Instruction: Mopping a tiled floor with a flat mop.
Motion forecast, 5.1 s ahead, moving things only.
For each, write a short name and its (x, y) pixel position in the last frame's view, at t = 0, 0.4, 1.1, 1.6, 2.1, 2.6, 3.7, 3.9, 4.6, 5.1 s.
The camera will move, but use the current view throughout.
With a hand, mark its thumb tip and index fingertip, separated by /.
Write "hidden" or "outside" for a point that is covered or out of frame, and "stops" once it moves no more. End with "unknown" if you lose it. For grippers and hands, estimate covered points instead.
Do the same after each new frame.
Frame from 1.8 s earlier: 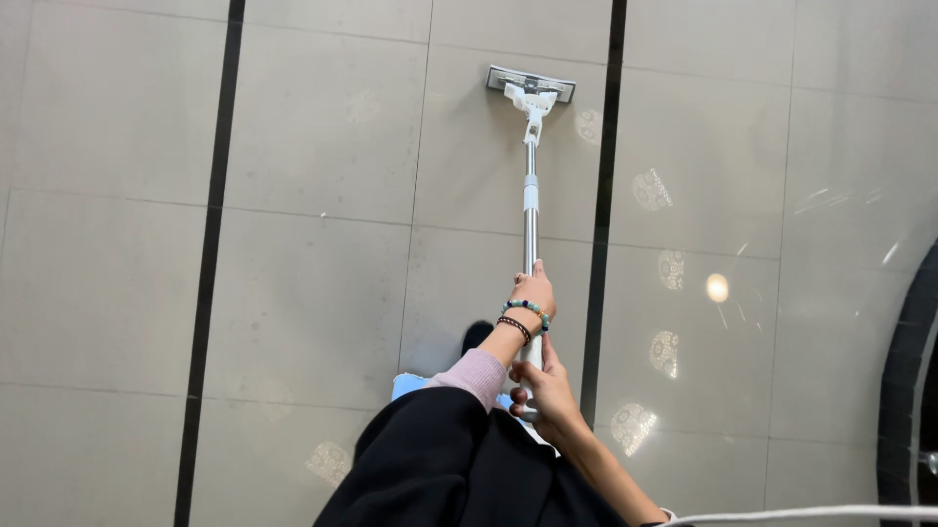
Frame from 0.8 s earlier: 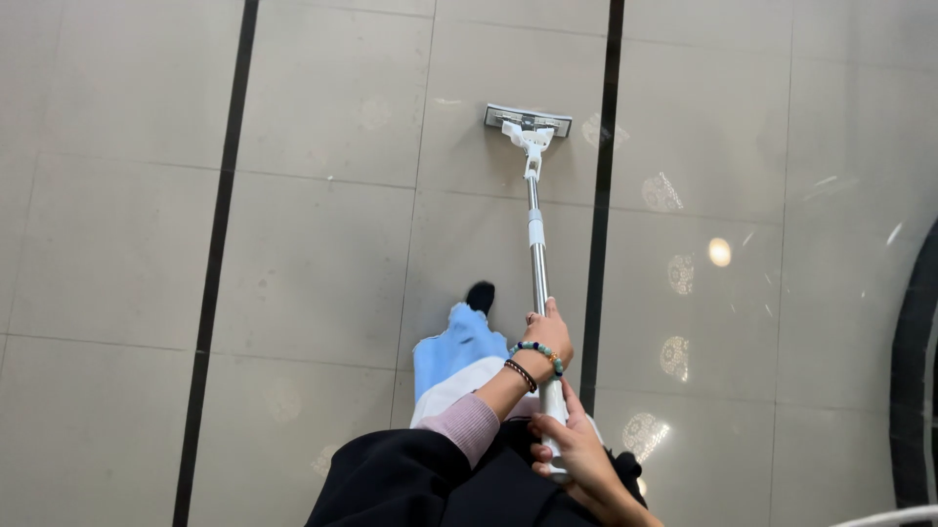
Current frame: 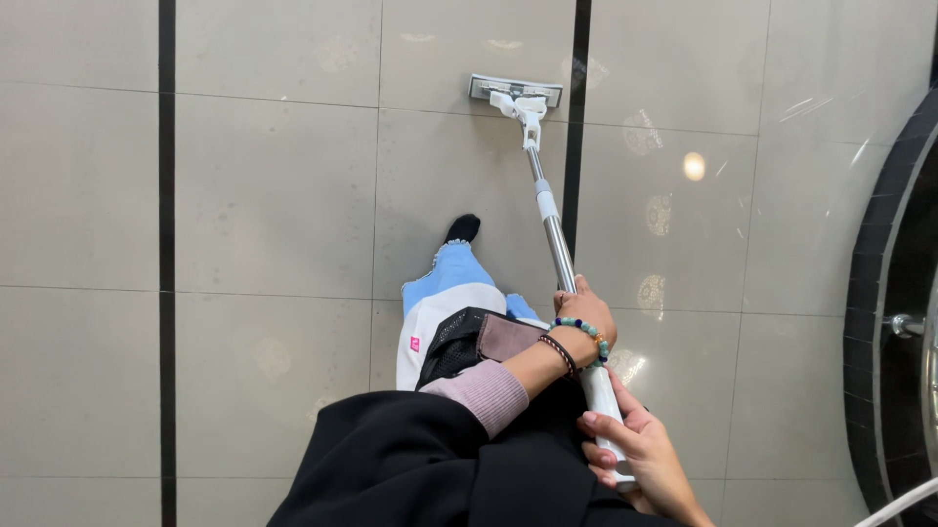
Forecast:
white flat mop with metal pole: (547, 202) (546, 194) (553, 197) (538, 186) (511, 184) (510, 158) (490, 161) (493, 163) (495, 185) (497, 167)
left hand: (589, 332)/(582, 312) (582, 332)/(573, 317) (577, 305)/(563, 261) (552, 293)/(542, 253) (543, 308)/(523, 259) (536, 288)/(516, 239) (507, 279)/(496, 235) (507, 283)/(499, 242) (510, 296)/(491, 253) (513, 289)/(494, 242)
right hand: (592, 419)/(601, 366) (583, 423)/(595, 362) (565, 397)/(585, 347) (529, 381)/(548, 338) (533, 402)/(551, 342) (520, 365)/(544, 312) (494, 362)/(517, 311) (494, 363)/(519, 313) (501, 382)/(521, 331) (510, 341)/(519, 317)

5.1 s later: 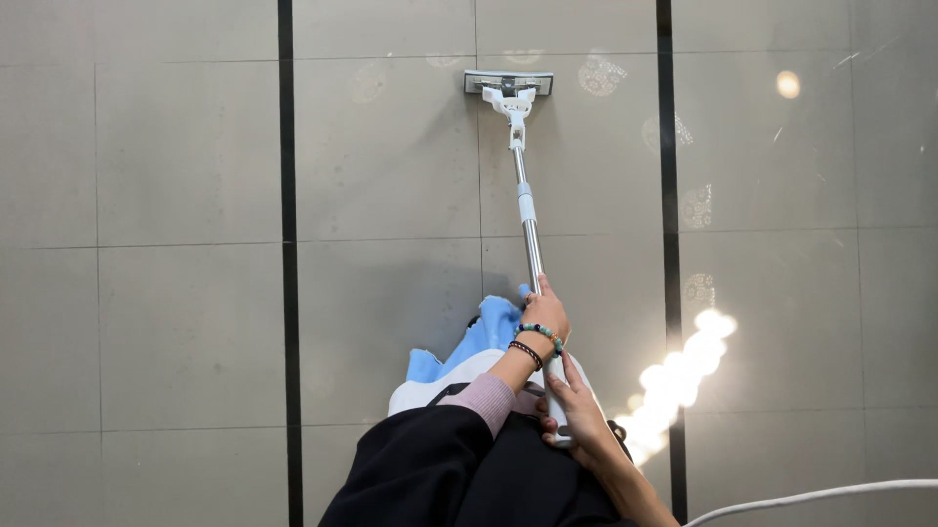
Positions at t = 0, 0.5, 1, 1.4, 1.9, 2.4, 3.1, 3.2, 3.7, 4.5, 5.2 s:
white flat mop with metal pole: (526, 203) (530, 212) (537, 234) (530, 231) (519, 185) (521, 177) (552, 237) (552, 244) (547, 239) (527, 157) (530, 191)
left hand: (555, 316)/(532, 272) (565, 324)/(540, 281) (589, 362)/(556, 309) (576, 356)/(548, 309) (548, 293)/(531, 253) (549, 286)/(536, 252) (606, 366)/(587, 322) (610, 370)/(583, 321) (592, 367)/(571, 328) (558, 263)/(539, 221) (554, 307)/(544, 284)
right hand: (552, 375)/(560, 348) (565, 384)/(573, 358) (587, 420)/(596, 388) (574, 424)/(581, 386) (537, 347)/(554, 322) (541, 337)/(555, 314) (606, 418)/(618, 391) (610, 427)/(621, 397) (593, 429)/(602, 396) (550, 306)/(559, 284) (550, 351)/(562, 331)

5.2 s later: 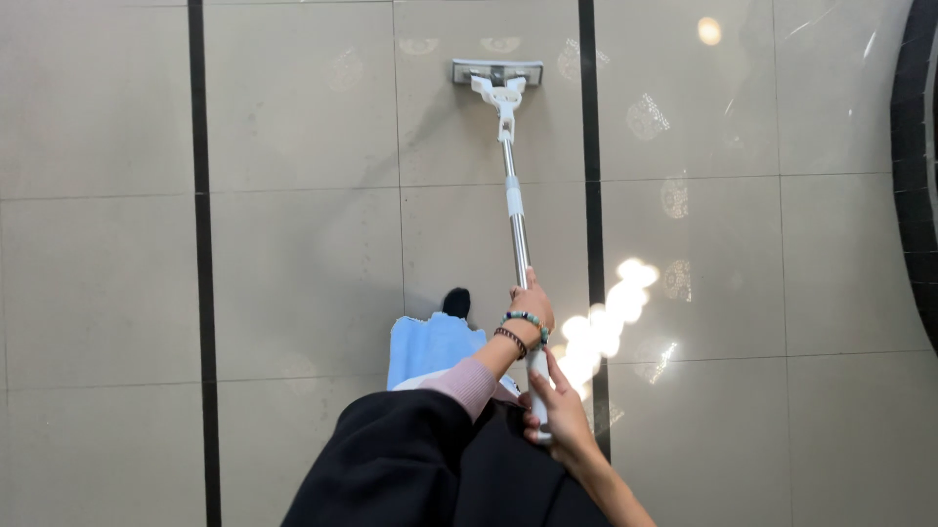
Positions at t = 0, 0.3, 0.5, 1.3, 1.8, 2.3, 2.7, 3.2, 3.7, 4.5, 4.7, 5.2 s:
white flat mop with metal pole: (514, 198) (530, 221) (540, 230) (525, 179) (528, 188) (523, 195) (515, 194) (523, 204) (521, 208) (520, 178) (517, 171) (519, 151)
left hand: (538, 316)/(527, 291) (559, 341)/(543, 306) (571, 354)/(555, 318) (551, 292)/(539, 264) (556, 291)/(538, 247) (548, 310)/(531, 265) (555, 304)/(540, 280) (567, 323)/(560, 307) (574, 326)/(562, 313) (570, 288)/(543, 246) (572, 274)/(555, 246) (563, 246)/(548, 226)
right hand: (535, 373)/(547, 348) (555, 403)/(562, 375) (566, 414)/(572, 383) (542, 358)/(558, 331) (544, 357)/(560, 328) (538, 374)/(553, 346) (550, 366)/(550, 341) (567, 382)/(551, 356) (572, 396)/(567, 358) (567, 360)/(569, 321) (573, 340)/(570, 304) (562, 307)/(560, 277)

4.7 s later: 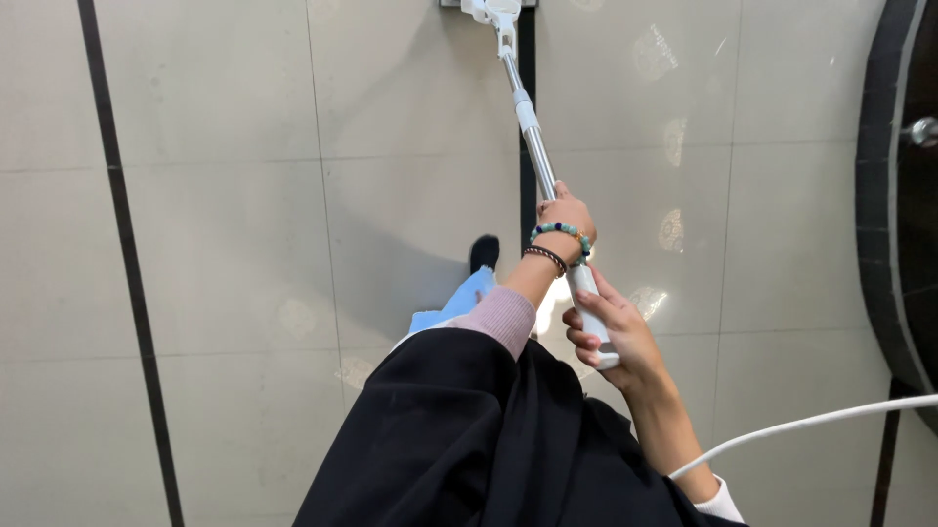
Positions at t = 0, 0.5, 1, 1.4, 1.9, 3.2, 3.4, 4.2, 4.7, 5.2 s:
white flat mop with metal pole: (525, 111) (527, 89) (526, 123) (529, 140) (537, 140) (515, 111) (509, 97) (507, 129) (527, 131) (544, 179)
left hand: (576, 227)/(559, 198) (568, 198)/(553, 176) (550, 239)/(535, 198) (553, 263)/(536, 221) (553, 261)/(539, 221) (548, 232)/(534, 191) (542, 211)/(526, 174) (532, 245)/(514, 204) (573, 262)/(556, 219) (588, 292)/(571, 270)
right hand: (583, 294)/(579, 257) (571, 260)/(568, 229) (545, 314)/(552, 281) (553, 326)/(556, 299) (536, 331)/(556, 301) (529, 320)/(555, 271) (523, 285)/(545, 251) (518, 307)/(537, 284) (567, 330)/(558, 320) (575, 376)/(570, 374)

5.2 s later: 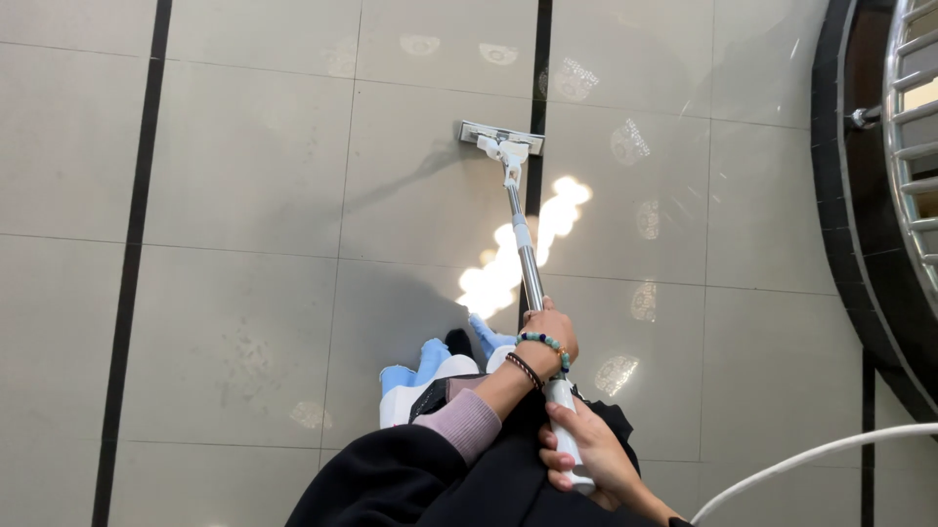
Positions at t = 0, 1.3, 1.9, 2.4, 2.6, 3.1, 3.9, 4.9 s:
white flat mop with metal pole: (522, 231) (500, 242) (503, 229) (438, 252) (428, 252) (444, 211) (442, 208) (467, 198)
left hand: (562, 338)/(547, 319) (534, 347)/(520, 320) (522, 312)/(508, 282) (473, 343)/(457, 312) (462, 338)/(446, 309) (471, 303)/(457, 270) (474, 301)/(455, 264) (490, 295)/(475, 260)
right hand: (552, 405)/(547, 406) (526, 416)/(522, 399) (505, 384)/(510, 375) (470, 436)/(469, 406) (457, 436)/(457, 404) (460, 382)/(461, 353) (471, 365)/(458, 370) (481, 347)/(487, 328)

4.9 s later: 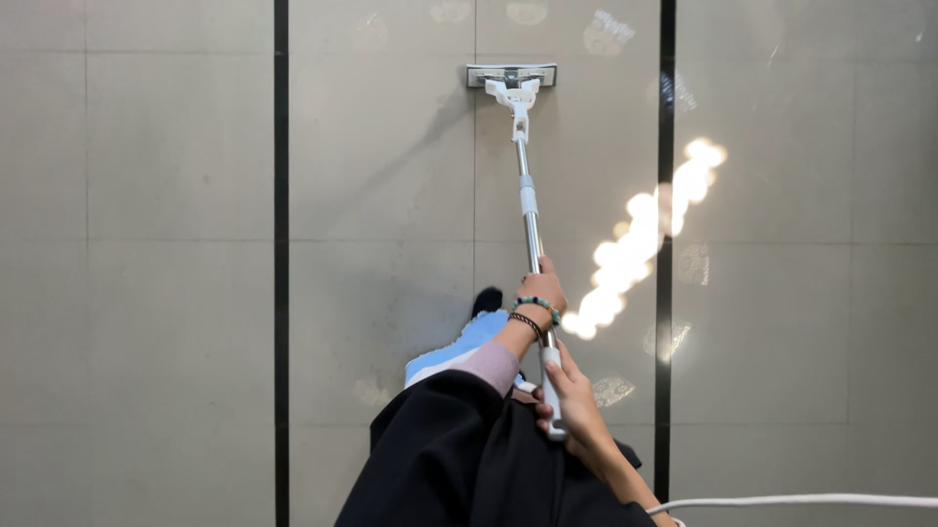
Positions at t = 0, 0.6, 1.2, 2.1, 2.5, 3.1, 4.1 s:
white flat mop with metal pole: (528, 196) (540, 212) (546, 221) (531, 242) (525, 196) (525, 213) (531, 212)
left hand: (554, 292)/(537, 255) (576, 314)/(554, 272) (585, 315)/(559, 272) (572, 340)/(550, 297) (553, 293)/(534, 252) (555, 321)/(537, 275) (566, 320)/(542, 278)
right hand: (552, 363)/(556, 337) (575, 384)/(581, 358) (586, 390)/(589, 361) (573, 427)/(579, 396) (548, 367)/(557, 339) (555, 383)/(563, 358) (577, 396)/(577, 373)

